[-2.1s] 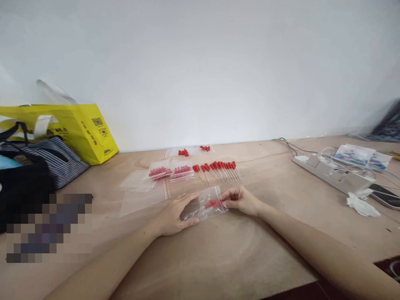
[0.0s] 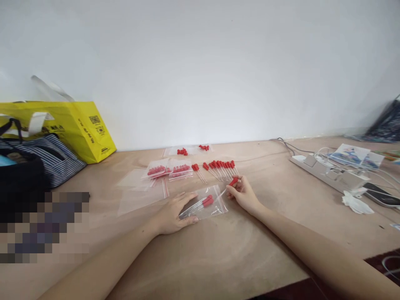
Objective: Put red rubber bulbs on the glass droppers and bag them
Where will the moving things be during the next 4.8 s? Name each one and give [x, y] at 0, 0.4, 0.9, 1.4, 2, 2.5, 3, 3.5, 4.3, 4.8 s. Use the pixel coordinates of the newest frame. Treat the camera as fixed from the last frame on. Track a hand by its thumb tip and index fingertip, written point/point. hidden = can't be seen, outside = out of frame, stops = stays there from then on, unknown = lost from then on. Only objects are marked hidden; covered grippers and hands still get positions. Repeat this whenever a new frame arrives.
glass dropper with red bulb: [226, 189] [215, 198] [206, 205] [200, 207] hidden hidden hidden hidden hidden hidden
glass dropper with red bulb: hidden hidden hidden [213, 169] [209, 169] [206, 168] [229, 176] [224, 189] [205, 207] [198, 207]
right hand: [227, 186]/[231, 179] [223, 195]/[221, 193] [218, 209]/[214, 206] [213, 200]/[216, 202] [196, 173]/[200, 168] [203, 174]/[205, 174] [227, 177]/[235, 158] [226, 183]/[231, 180] [216, 209]/[217, 205] [215, 206]/[212, 203]

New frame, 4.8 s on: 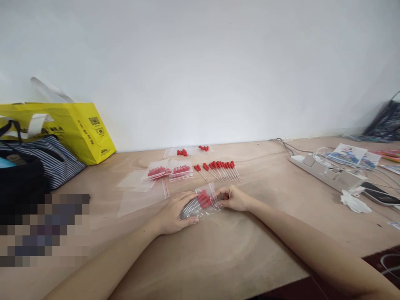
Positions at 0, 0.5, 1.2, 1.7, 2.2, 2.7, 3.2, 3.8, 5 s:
clear zip bag with red stripe: [201, 203] [202, 202] [202, 202] [203, 203] [202, 201] [202, 202] [201, 202] [200, 204] [200, 193]
glass dropper with red bulb: hidden [205, 168] [227, 183] [228, 185] [222, 190] [213, 197] [204, 203] [199, 205] hidden
left hand: [198, 219]/[199, 195] [197, 220]/[199, 196] [197, 219]/[199, 196] [198, 219]/[198, 196] [198, 219]/[199, 195] [197, 214]/[200, 196] [197, 215]/[200, 196] [197, 216]/[199, 195] [186, 196]/[193, 190]
right hand: [216, 206]/[212, 203] [202, 174]/[204, 173] [227, 185]/[224, 167] [225, 184]/[231, 172] [224, 184]/[230, 182] [223, 187]/[225, 185] [214, 200]/[211, 203] [211, 203]/[214, 205] [220, 201]/[213, 198]

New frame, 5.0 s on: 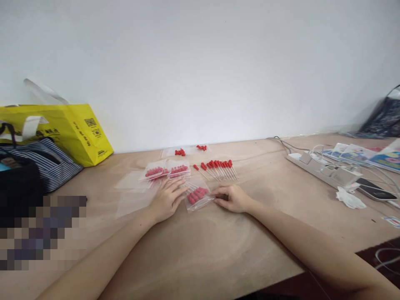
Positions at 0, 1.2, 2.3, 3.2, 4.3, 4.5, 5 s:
clear zip bag with red stripe: [197, 193] [195, 191] [193, 191] [172, 172] [181, 167] stops
clear zip bag with red stripe: [135, 181] [135, 181] [135, 181] hidden [135, 180] [138, 183] [138, 196]
clear zip bag with red stripe: [138, 199] [138, 199] [138, 199] [138, 199] [148, 194] [143, 194] [147, 215]
left hand: [184, 196]/[190, 190] [189, 206]/[191, 206] [180, 204]/[186, 205] [159, 167]/[163, 167] [148, 187]/[137, 184] [143, 185]/[139, 187] [139, 197]/[135, 208]
right hand: [217, 201]/[210, 197] [208, 200]/[211, 201] [203, 201]/[202, 200] [215, 202]/[210, 201] stops

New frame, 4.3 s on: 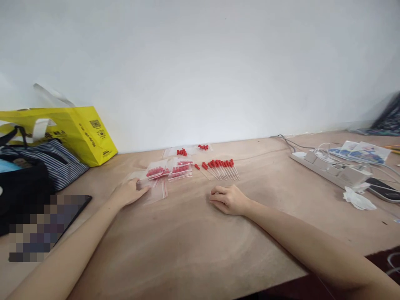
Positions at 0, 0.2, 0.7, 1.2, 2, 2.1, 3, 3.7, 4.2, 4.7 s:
clear zip bag with red stripe: [138, 180] [140, 183] [140, 196] [188, 198] [194, 207] [199, 205] [192, 210] [194, 208] stops
clear zip bag with red stripe: [150, 193] [145, 194] [148, 214] [132, 208] stops
glass dropper with red bulb: [202, 172] [202, 172] [202, 172] [202, 172] [202, 172] [202, 172] [219, 163] [223, 184] [208, 203] [201, 212]
left hand: [149, 187]/[140, 184] [145, 184]/[141, 187] [141, 196]/[137, 207] [181, 193]/[180, 208] [161, 205]/[171, 197] [180, 209]/[188, 201] [196, 234]/[203, 208] unknown
right hand: [213, 203]/[210, 202] [213, 203]/[210, 202] [213, 203]/[210, 202] [213, 201]/[206, 190] [212, 224]/[205, 209] [206, 199]/[206, 198] [214, 166]/[219, 148] [225, 178]/[230, 171] [215, 197]/[216, 192] [211, 208]/[211, 207]

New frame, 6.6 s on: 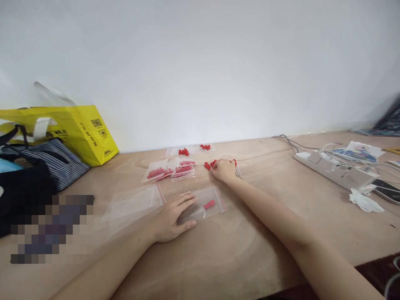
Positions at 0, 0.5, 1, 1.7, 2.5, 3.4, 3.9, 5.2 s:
glass dropper with red bulb: [211, 170] [211, 171] [212, 180] [215, 200] [204, 205] [201, 208] [202, 207] hidden
glass dropper with red bulb: hidden hidden hidden hidden hidden [218, 164] [228, 187] [204, 209]

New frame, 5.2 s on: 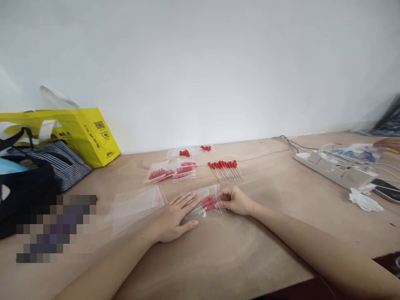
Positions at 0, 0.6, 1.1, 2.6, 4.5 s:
glass dropper with red bulb: hidden hidden [217, 170] [210, 203] [202, 203]
right hand: [215, 207]/[215, 205] [217, 192]/[219, 195] [214, 172]/[216, 172] [217, 205]/[220, 199] [210, 167]/[209, 156]

